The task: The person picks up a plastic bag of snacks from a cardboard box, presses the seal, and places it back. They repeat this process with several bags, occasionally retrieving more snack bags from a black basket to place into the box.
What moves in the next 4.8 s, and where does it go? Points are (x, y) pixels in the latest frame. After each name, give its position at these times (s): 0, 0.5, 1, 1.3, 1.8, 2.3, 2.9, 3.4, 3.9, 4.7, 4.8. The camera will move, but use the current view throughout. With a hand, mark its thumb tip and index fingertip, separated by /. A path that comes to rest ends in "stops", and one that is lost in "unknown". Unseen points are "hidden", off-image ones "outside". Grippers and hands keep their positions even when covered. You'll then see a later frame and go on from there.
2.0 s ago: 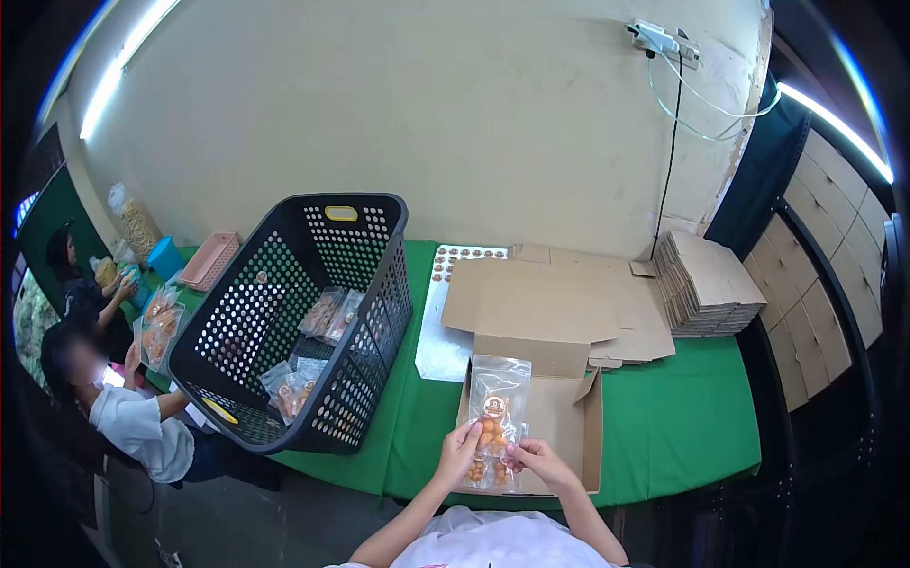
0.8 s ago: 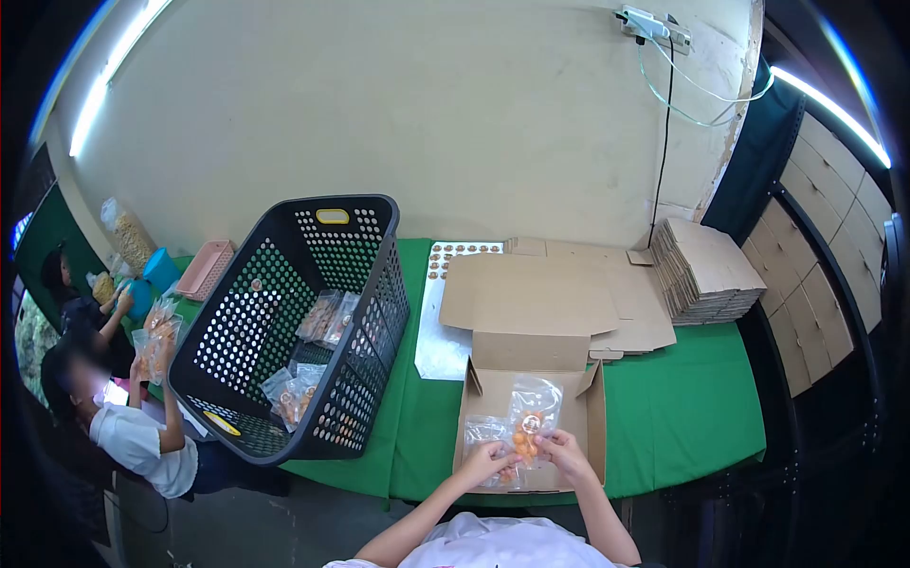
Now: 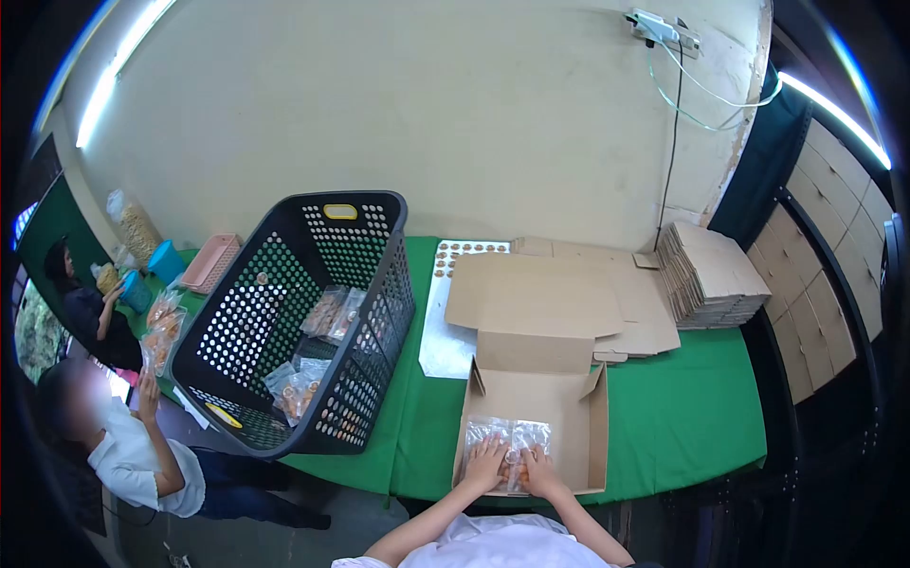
clear zip bag of orange snacks: (299, 393) (299, 393) (299, 393) (299, 393) (299, 393) (299, 405) (231, 340) (444, 406) (475, 412) (489, 440) (488, 440)
left hand: (503, 478)/(508, 443) (489, 464)/(482, 443) (228, 417)/(240, 400) (190, 333)/(197, 328) (203, 346)/(210, 343) (205, 347)/(212, 344) (269, 430)/(260, 368) (438, 445)/(439, 418) (473, 435)/(478, 423) (490, 452)/(487, 443) (489, 453)/(486, 445)
right hand: (522, 479)/(526, 448) (509, 471)/(518, 447) (423, 426)/(423, 403) (286, 378)/(278, 372) (276, 367)/(284, 367) (284, 398)/(281, 387) (288, 384)/(258, 351) (474, 454)/(482, 422) (495, 458)/(491, 457) (497, 442)/(494, 444) (496, 443)/(493, 442)

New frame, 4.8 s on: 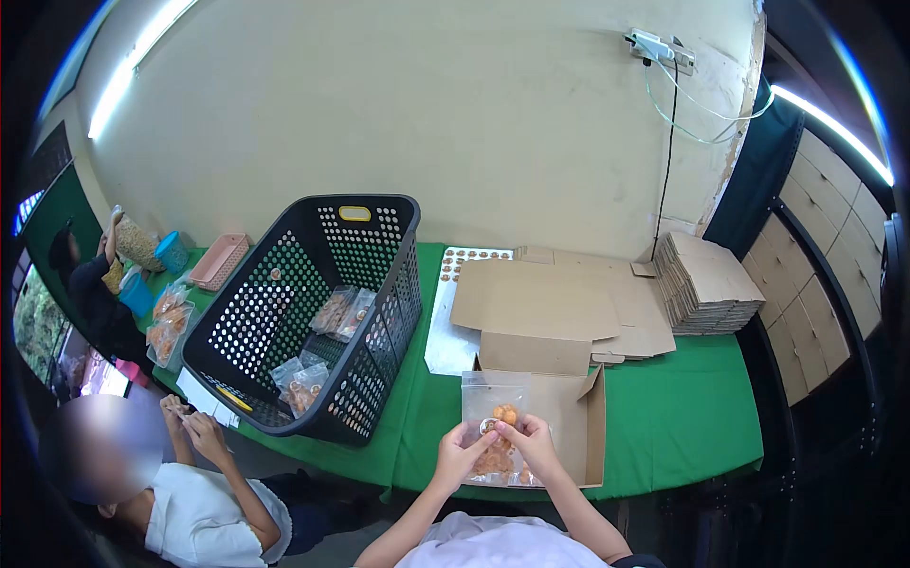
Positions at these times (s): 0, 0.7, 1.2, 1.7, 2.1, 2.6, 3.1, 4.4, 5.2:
clear zip bag of orange snacks: (493, 422) (491, 425) (491, 414) (507, 419) (513, 419) (500, 420) (502, 417) (500, 414) (507, 424)
left hand: (494, 435)/(491, 428) (487, 425)/(489, 423) (485, 412)/(485, 411) (503, 426)/(505, 420) (507, 427)/(508, 421) (502, 418)/(505, 417) (493, 420)/(496, 416) (491, 408)/(497, 411) (503, 397)/(504, 396)
right hand: (501, 423)/(498, 423) (500, 428)/(498, 426) (495, 421)/(497, 407) (514, 426)/(515, 414) (522, 417)/(521, 406) (509, 421)/(508, 411) (511, 414)/(511, 407) (504, 418)/(508, 398) (511, 421)/(514, 406)

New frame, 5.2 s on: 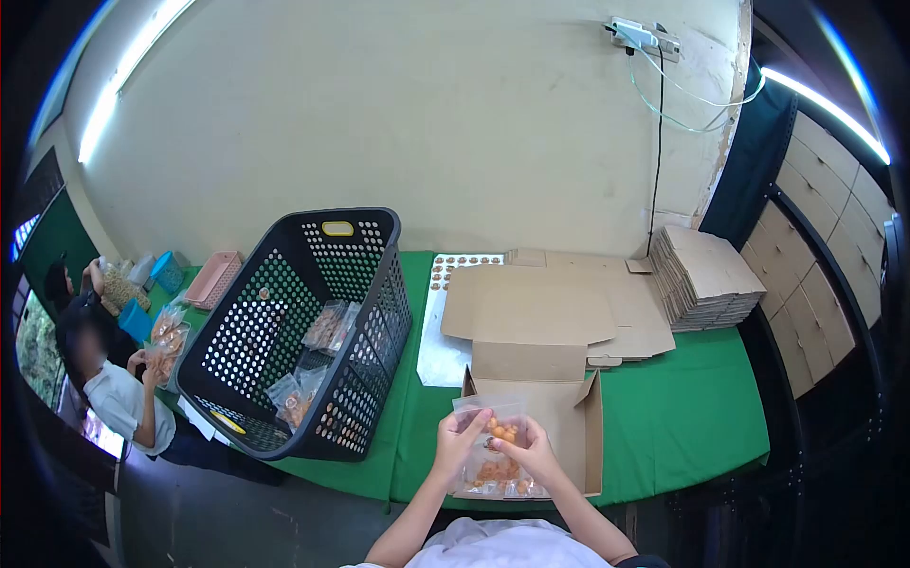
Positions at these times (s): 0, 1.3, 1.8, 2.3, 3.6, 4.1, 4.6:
clear zip bag of orange snacks: (492, 443) (480, 429) (496, 423) (484, 420) (493, 421) (489, 432) (481, 429)
left hand: (488, 415)/(490, 413) (464, 398)/(460, 387) (493, 414)/(491, 406) (480, 393)/(480, 392) (492, 427)/(495, 424) (479, 439)/(486, 443) (474, 446)/(480, 449)
right hand: (497, 440)/(500, 424) (510, 425)/(502, 422) (520, 403)/(531, 386) (508, 423)/(508, 423) (527, 437)/(524, 450) (502, 439)/(503, 459) (500, 441)/(499, 449)

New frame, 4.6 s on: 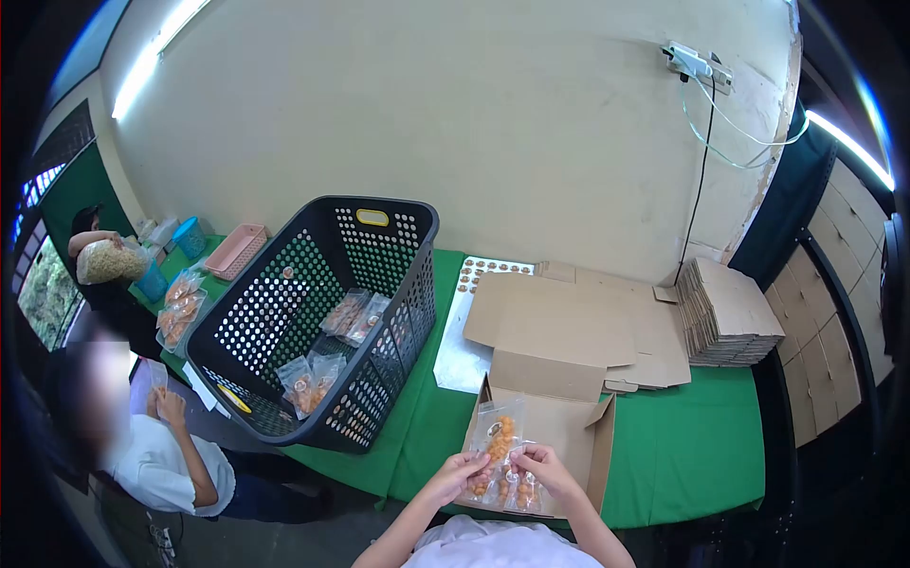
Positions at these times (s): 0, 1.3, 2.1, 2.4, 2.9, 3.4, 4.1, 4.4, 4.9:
clear zip bag of orange snacks: (495, 440) (559, 479) (540, 478) (541, 486) stops
clear zip bag of orange snacks: (324, 378) (324, 378) (324, 378) (324, 378) (324, 378) (324, 384) (261, 323) (230, 311) (332, 367)
right hand: (513, 455)/(510, 462) (558, 480)/(562, 476) (547, 480)/(555, 466) (513, 431)/(515, 427) (260, 304)/(266, 311) (326, 381)/(344, 374) (271, 331)/(280, 325) (245, 323)/(260, 317) (358, 387)/(359, 389)

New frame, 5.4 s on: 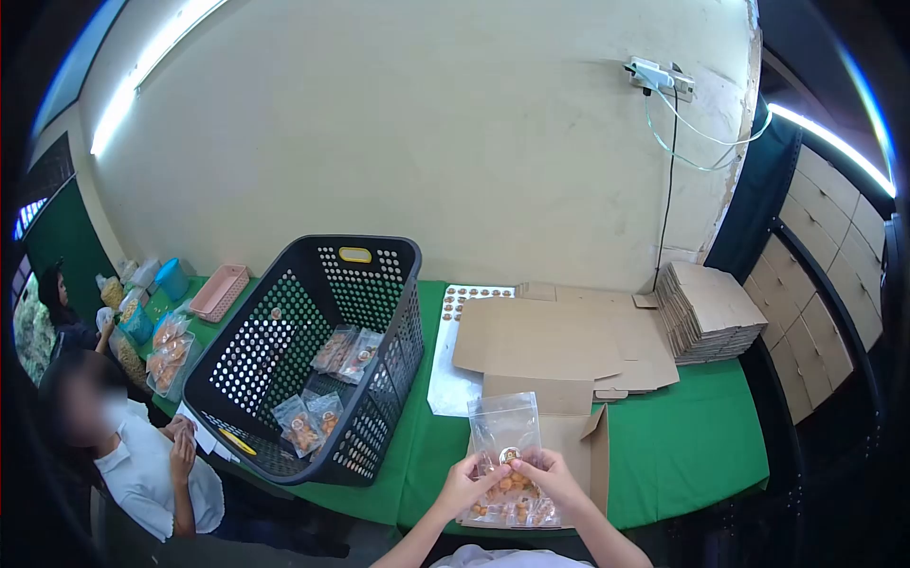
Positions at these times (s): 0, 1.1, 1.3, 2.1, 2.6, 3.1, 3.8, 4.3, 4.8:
left hand: (504, 468)/(501, 464) (511, 454)/(512, 451) (510, 452)/(512, 448) (500, 473)/(502, 469) (493, 458)/(496, 459) (500, 449)/(503, 450) (506, 453)/(507, 450) (518, 466)/(510, 460) (506, 463)/(508, 462)

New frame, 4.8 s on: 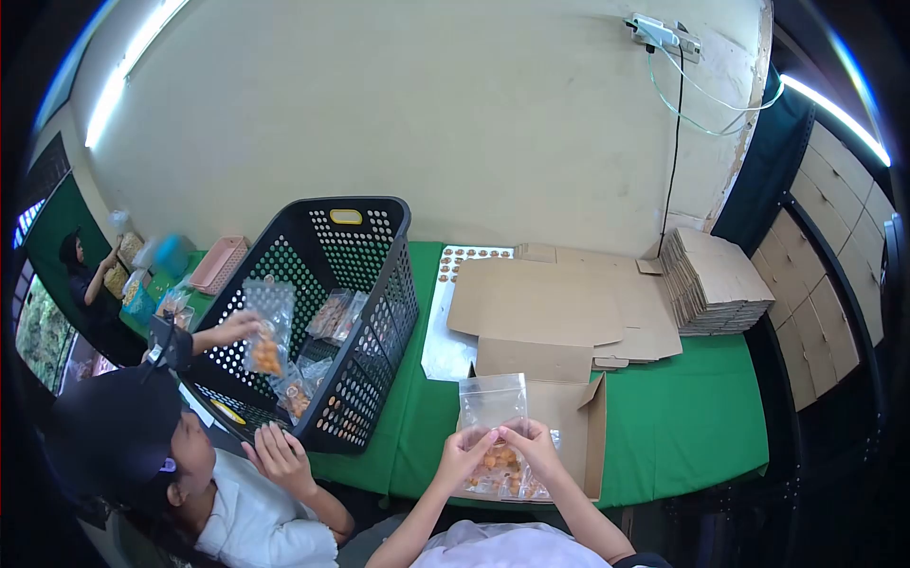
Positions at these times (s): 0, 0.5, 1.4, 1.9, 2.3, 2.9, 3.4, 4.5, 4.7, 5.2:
clear zip bag of orange snacks: (495, 427) (519, 423) (535, 424) (546, 447) (538, 439) (522, 422) (491, 425) (507, 453) (517, 457) (514, 469)
left hand: (492, 433)/(495, 432) (506, 433)/(510, 433) (528, 436)/(530, 433) (540, 458)/(539, 451) (539, 410)/(539, 409) (517, 399)/(507, 402) (485, 389)/(484, 393) (513, 412)/(513, 411) (520, 414)/(519, 416) (511, 420)/(515, 424)
right hand: (503, 431)/(499, 429) (535, 422)/(528, 421) (542, 440)/(542, 436) (566, 409)/(561, 406) (550, 411)/(549, 413) (530, 428)/(528, 436) (499, 446)/(496, 458) (526, 420)/(520, 418) (544, 424)/(541, 425) (561, 435)/(546, 436)

